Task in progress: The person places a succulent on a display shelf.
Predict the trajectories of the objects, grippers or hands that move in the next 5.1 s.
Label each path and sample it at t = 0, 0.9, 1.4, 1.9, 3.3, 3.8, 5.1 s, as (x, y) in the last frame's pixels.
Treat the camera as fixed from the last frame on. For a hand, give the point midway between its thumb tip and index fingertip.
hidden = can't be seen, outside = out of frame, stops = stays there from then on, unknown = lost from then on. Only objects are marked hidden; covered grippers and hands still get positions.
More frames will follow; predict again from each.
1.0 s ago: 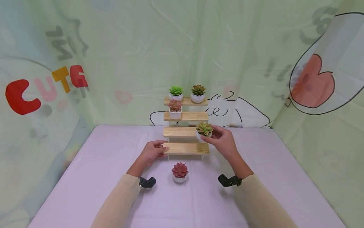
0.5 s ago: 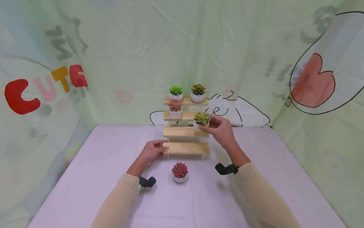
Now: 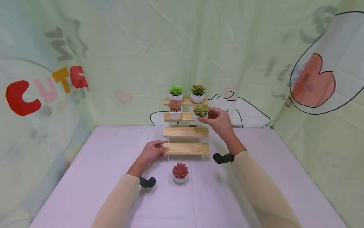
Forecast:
right hand: (209, 113) (206, 112) (207, 112) (212, 120) (187, 172) stops

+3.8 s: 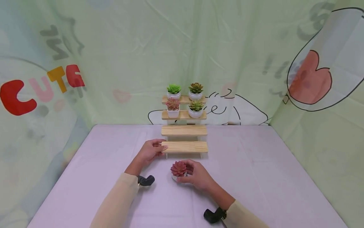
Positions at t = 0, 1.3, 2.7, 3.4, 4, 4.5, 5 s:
dark red succulent in round white pot: (179, 171) (180, 169) (174, 132) (173, 127) stops
right hand: (186, 171) (186, 169) (182, 132) (181, 127) stops

